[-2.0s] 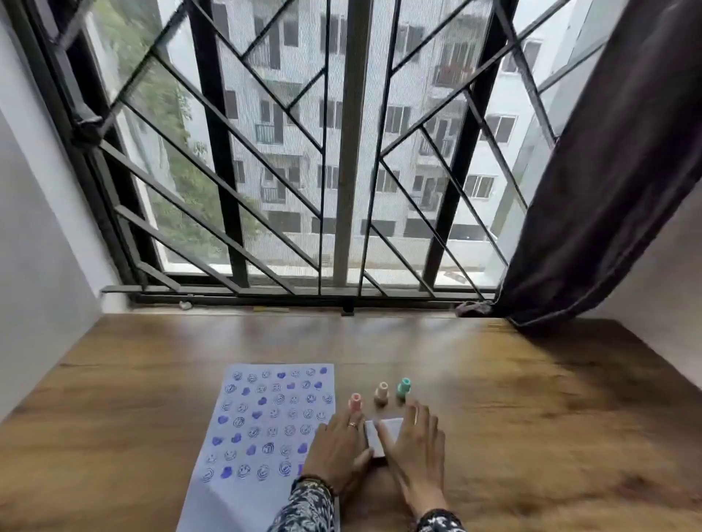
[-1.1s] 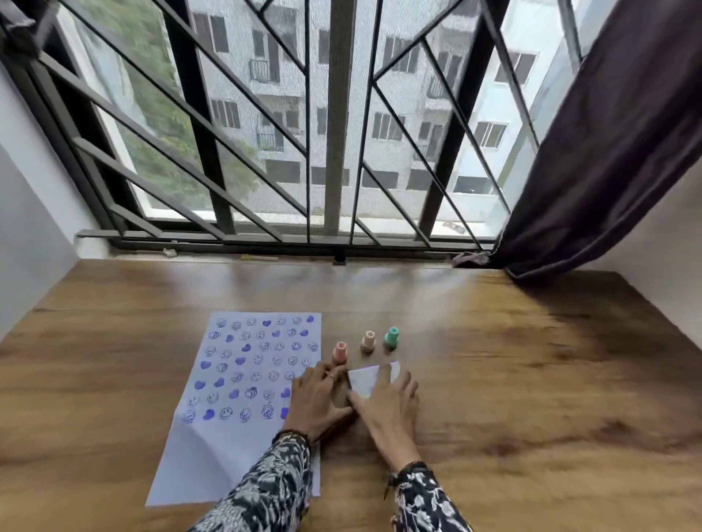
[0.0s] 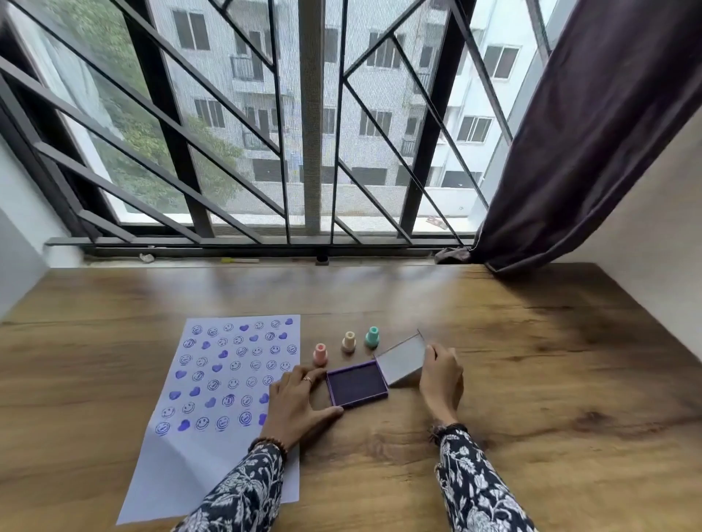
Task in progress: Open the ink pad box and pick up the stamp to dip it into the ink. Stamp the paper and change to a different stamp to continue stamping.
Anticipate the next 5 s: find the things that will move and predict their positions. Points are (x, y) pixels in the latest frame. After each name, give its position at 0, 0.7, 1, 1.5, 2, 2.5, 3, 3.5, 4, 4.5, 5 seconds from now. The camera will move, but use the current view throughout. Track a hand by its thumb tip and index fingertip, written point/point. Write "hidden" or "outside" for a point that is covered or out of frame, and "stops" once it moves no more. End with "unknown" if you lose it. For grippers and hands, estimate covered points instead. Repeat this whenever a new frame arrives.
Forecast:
pink stamp: (320, 354) (318, 353) (323, 353) (357, 357) (355, 382) (354, 386) (356, 383) (303, 399) (235, 426) (172, 476) (172, 468)
left hand: (342, 407)/(326, 367) (298, 363)/(302, 358) (311, 358)/(315, 354) (318, 360)/(313, 366) (340, 405)/(333, 353) (340, 404)/(334, 363) (340, 404)/(333, 365) (244, 438)/(254, 371) (228, 414)/(232, 372) (175, 434)/(201, 395) (176, 433)/(202, 395)
right hand: (433, 347)/(421, 361) (318, 346)/(314, 348) (324, 349)/(317, 345) (365, 356)/(345, 356) (347, 378)/(350, 381) (352, 375)/(354, 381) (354, 376)/(356, 381) (291, 397)/(294, 394) (224, 420)/(226, 420) (157, 475)/(158, 477) (161, 449)/(169, 456)

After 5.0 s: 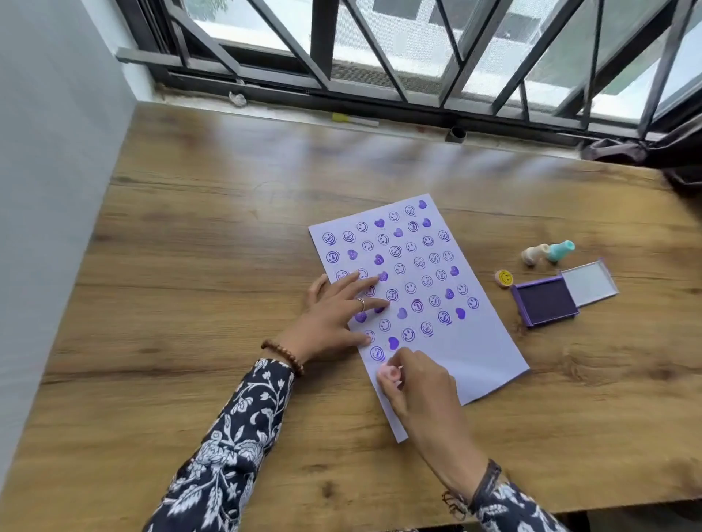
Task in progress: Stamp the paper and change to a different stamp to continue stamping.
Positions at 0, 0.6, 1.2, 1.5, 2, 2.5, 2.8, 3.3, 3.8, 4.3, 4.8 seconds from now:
pink stamp: (391, 374) (438, 338) (598, 283) (590, 271) (559, 255) (514, 244) (499, 258) stops
cream stamp: (534, 255) (534, 255) (534, 255) (534, 255) (534, 255) (534, 255) (529, 255) (581, 277) (573, 287) (550, 299) (545, 296)
yellow smiley stamp cap: (503, 279) (503, 279) (507, 277) (515, 259) (535, 253) hidden hidden hidden hidden hidden hidden
white and orange stamp cap: hidden hidden hidden hidden hidden hidden hidden (579, 276) (538, 279) (525, 289) (503, 279)
left hand: (373, 336)/(392, 299) (384, 328)/(393, 296) (525, 278)/(526, 268) (530, 265)/(525, 258) (552, 260)/(545, 248) (527, 246)/(511, 240) (506, 261)/(489, 232) (580, 283)/(578, 274) (539, 284)/(539, 280) (529, 291)/(529, 287) (508, 283)/(503, 277)
right hand: (385, 359)/(388, 363) (436, 332)/(433, 342) (604, 281)/(602, 287) (587, 267)/(590, 265) (564, 256)/(563, 251) (557, 231)/(548, 223) (545, 251)/(530, 240) (586, 275)/(581, 269) (574, 284)/(577, 281) (554, 294)/(553, 300) (549, 292)/(552, 297)

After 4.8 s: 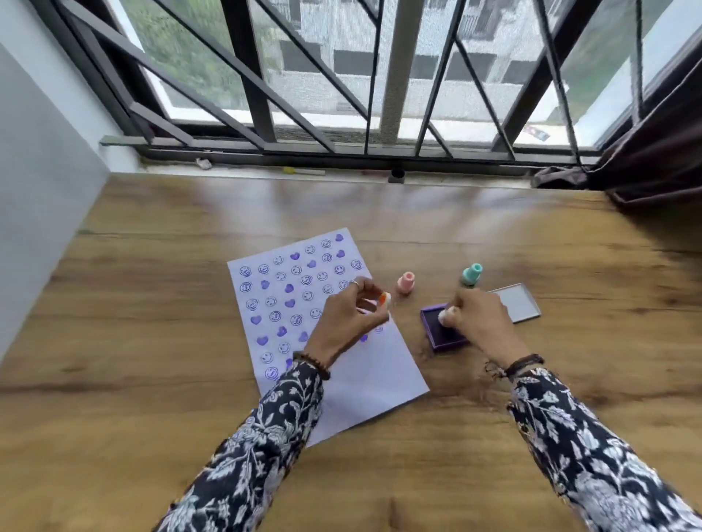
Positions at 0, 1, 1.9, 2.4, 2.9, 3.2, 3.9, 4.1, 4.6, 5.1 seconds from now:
cream stamp: (448, 317) (303, 382) (336, 366) (363, 349) (422, 338) (444, 310) (431, 278) stops
teal stamp: (472, 274) (472, 274) (472, 274) (472, 274) (472, 274) (472, 274) (473, 271) (468, 282) (474, 303) (451, 328)
white and orange stamp cap: (384, 299) (266, 340) (262, 341) (345, 352) (413, 341) (439, 314) hidden hidden hidden hidden
mint green stamp cap: hidden hidden hidden hidden hidden hidden hidden (461, 282) (445, 298) (421, 304)
left hand: (389, 303)/(383, 297) (272, 345)/(266, 335) (268, 347)/(263, 336) (341, 351)/(345, 345) (408, 343)/(413, 338) (446, 319)/(446, 310) (418, 302)/(422, 295) (452, 297)/(452, 281) (448, 311)/(447, 291) (424, 309)/(421, 308)
right hand: (448, 313)/(455, 318) (294, 374)/(304, 372) (322, 363)/(327, 361) (351, 356)/(357, 343) (420, 345)/(421, 336) (441, 309)/(441, 304) (474, 272)/(472, 262) (472, 278)/(470, 273) (483, 297)/(474, 303) (450, 322)/(450, 319)

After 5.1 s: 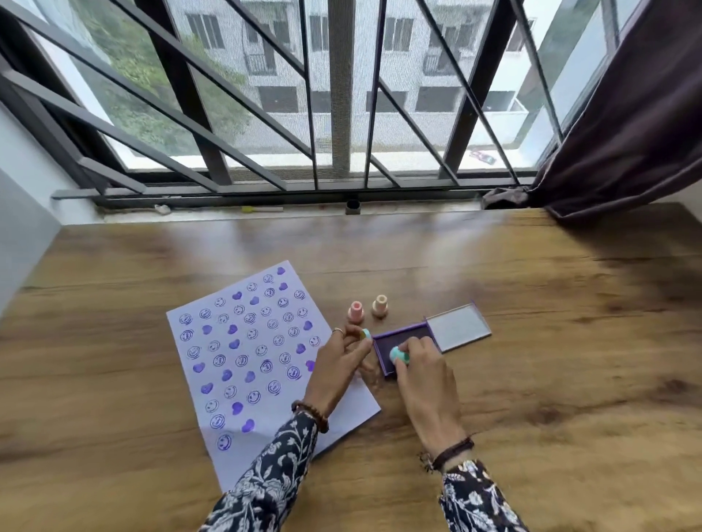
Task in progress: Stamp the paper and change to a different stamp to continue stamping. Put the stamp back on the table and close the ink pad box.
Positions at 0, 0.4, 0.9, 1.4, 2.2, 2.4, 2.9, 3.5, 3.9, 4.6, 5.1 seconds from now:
teal stamp: (399, 354) (395, 351) (311, 389) (267, 415) (276, 397) (285, 386) (314, 380) (403, 321) (404, 300) stops
mint green stamp cap: (366, 333) (369, 335) (233, 361) (221, 376) (216, 372) (222, 375) (297, 384) hidden hidden hidden hidden
left hand: (370, 338)/(366, 337) (373, 338)/(367, 333) (237, 370)/(233, 354) (224, 384)/(220, 372) (215, 382)/(217, 371) (219, 386)/(228, 373) (291, 387)/(305, 376) (376, 365)/(362, 322) (393, 380)/(366, 322) (393, 379)/(366, 336) (389, 381)/(366, 338)
right hand: (396, 349)/(397, 345) (400, 349)/(394, 346) (296, 390)/(303, 383) (254, 414)/(266, 404) (261, 403)/(273, 398) (273, 387)/(277, 379) (307, 392)/(308, 373) (401, 321)/(403, 315) (407, 299)/(412, 285) (481, 317)/(484, 318) (391, 378)/(400, 360)

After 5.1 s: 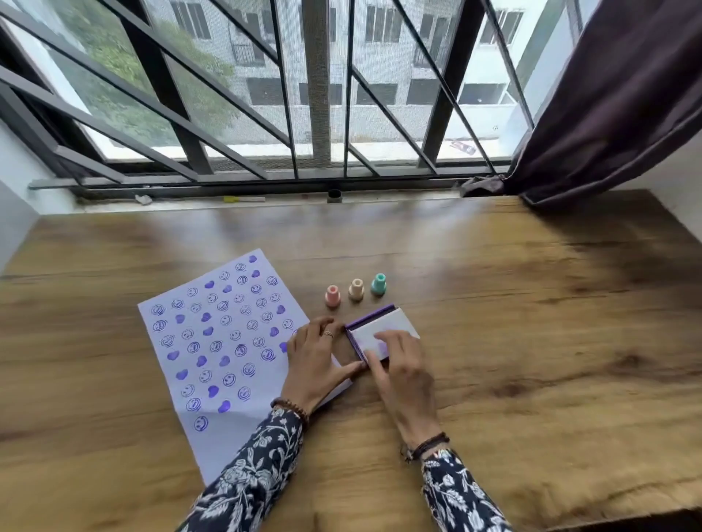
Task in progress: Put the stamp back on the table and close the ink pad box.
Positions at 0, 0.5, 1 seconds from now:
right hand: (365, 357)/(373, 340) (359, 351)/(381, 326) (354, 343)/(383, 318)

